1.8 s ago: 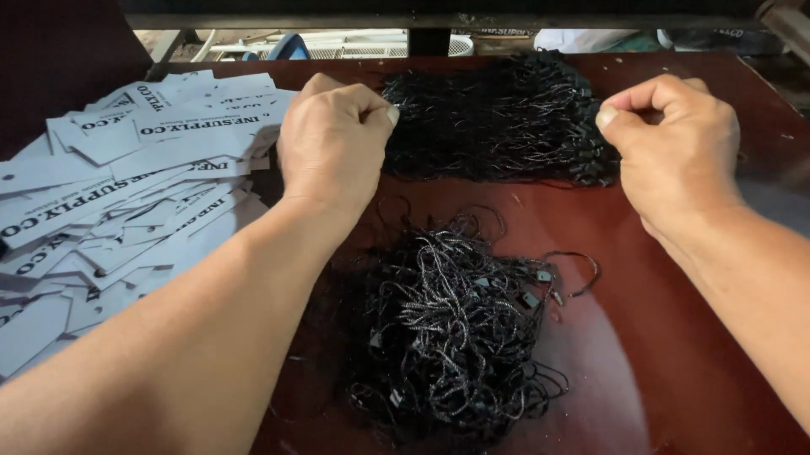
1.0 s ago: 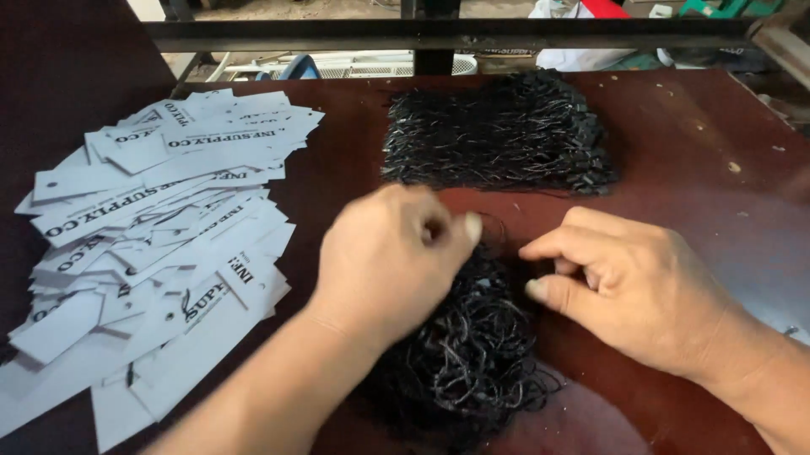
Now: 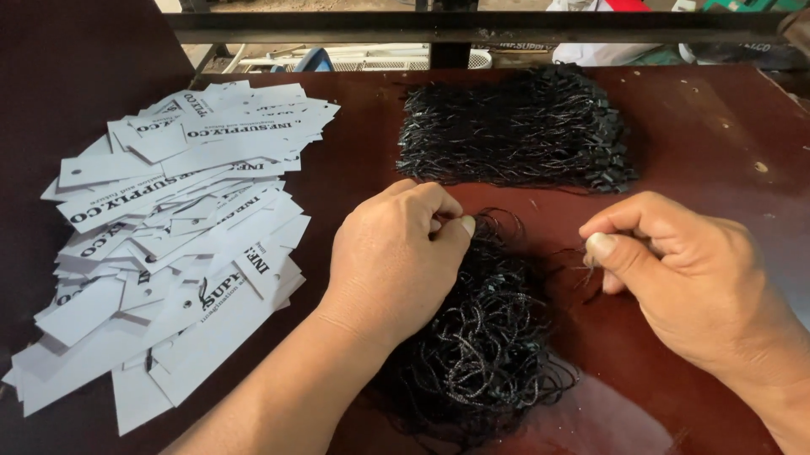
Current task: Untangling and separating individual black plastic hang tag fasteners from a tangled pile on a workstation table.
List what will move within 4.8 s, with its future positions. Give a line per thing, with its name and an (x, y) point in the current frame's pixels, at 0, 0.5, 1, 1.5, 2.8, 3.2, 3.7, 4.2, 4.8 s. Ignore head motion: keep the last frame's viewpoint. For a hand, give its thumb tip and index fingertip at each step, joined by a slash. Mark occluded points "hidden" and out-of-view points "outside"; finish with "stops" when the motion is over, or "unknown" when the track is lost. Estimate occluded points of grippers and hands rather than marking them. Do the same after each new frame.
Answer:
black hang tag fastener: (563, 254) (552, 246) (561, 244) (576, 247) (538, 183) (523, 178) (521, 152) (513, 130) hidden
left hand: (465, 222)/(457, 235) (489, 204)/(493, 214) (513, 219)/(521, 232) (533, 224)/(551, 175) (420, 160)/(403, 195) (405, 157)/(388, 189) (405, 134)/(397, 164) (398, 131)/(406, 143) (490, 247)/(450, 233)
right hand: (600, 242)/(590, 240) (600, 246)/(576, 242) (594, 246)/(577, 216) (598, 240)/(592, 235) (672, 185)/(678, 188) (653, 191)/(643, 174) (647, 146)/(660, 138) (631, 128)/(624, 125) (552, 281)/(540, 251)

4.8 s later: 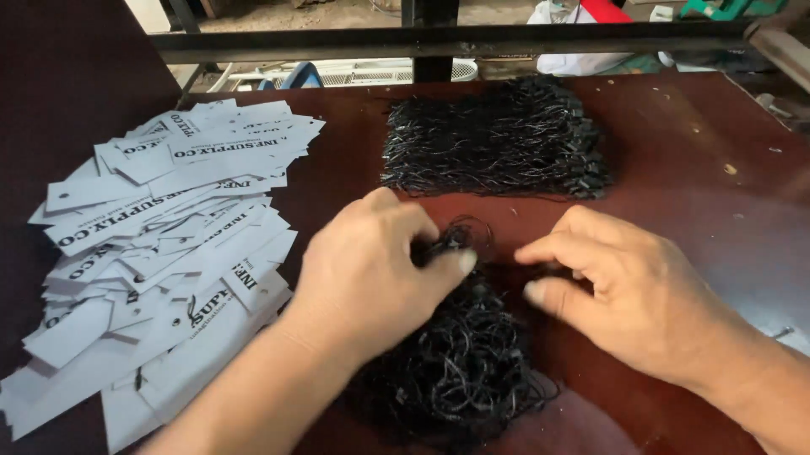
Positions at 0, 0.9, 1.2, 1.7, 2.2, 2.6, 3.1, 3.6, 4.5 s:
black hang tag fastener: hidden (494, 245) (497, 247) (548, 233) (537, 251) (516, 243) (519, 195) (497, 170) hidden
left hand: (470, 258)/(433, 245) (499, 237)/(475, 275) (330, 259)/(349, 224) unknown
right hand: (532, 289)/(519, 260) (507, 260)/(502, 256) (536, 236)/(536, 245) (560, 228)/(556, 244) (568, 242)/(544, 234) (531, 240)/(530, 241) (634, 182)/(633, 186) (620, 163)/(619, 166) (567, 212)/(556, 196)

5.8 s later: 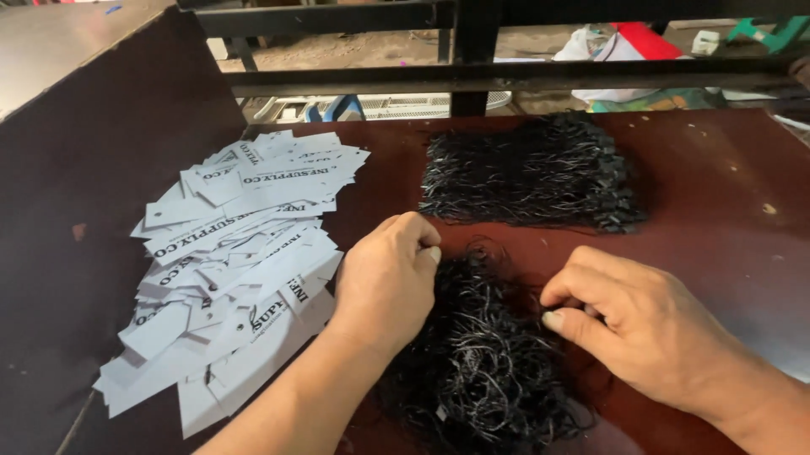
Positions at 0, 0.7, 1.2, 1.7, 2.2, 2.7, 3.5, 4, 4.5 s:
black hang tag fastener: (537, 311) (558, 279) (564, 282) (596, 211) (536, 167) (527, 165) hidden hidden hidden
left hand: (425, 250)/(431, 251) (422, 245)/(440, 248) (514, 268)/(503, 196) (509, 244)/(516, 264) (422, 182)/(438, 182) (425, 167)/(428, 183) (554, 202)/(549, 204) (500, 280)/(481, 277) (497, 267)/(477, 278)
right hand: (550, 313)/(556, 314) (591, 271)/(570, 270) (583, 274)/(587, 270) (699, 180)/(716, 184) (648, 158)/(657, 160) (634, 164)/(628, 166) (519, 278)/(511, 268) (560, 307)/(556, 310) (573, 286)/(584, 302)

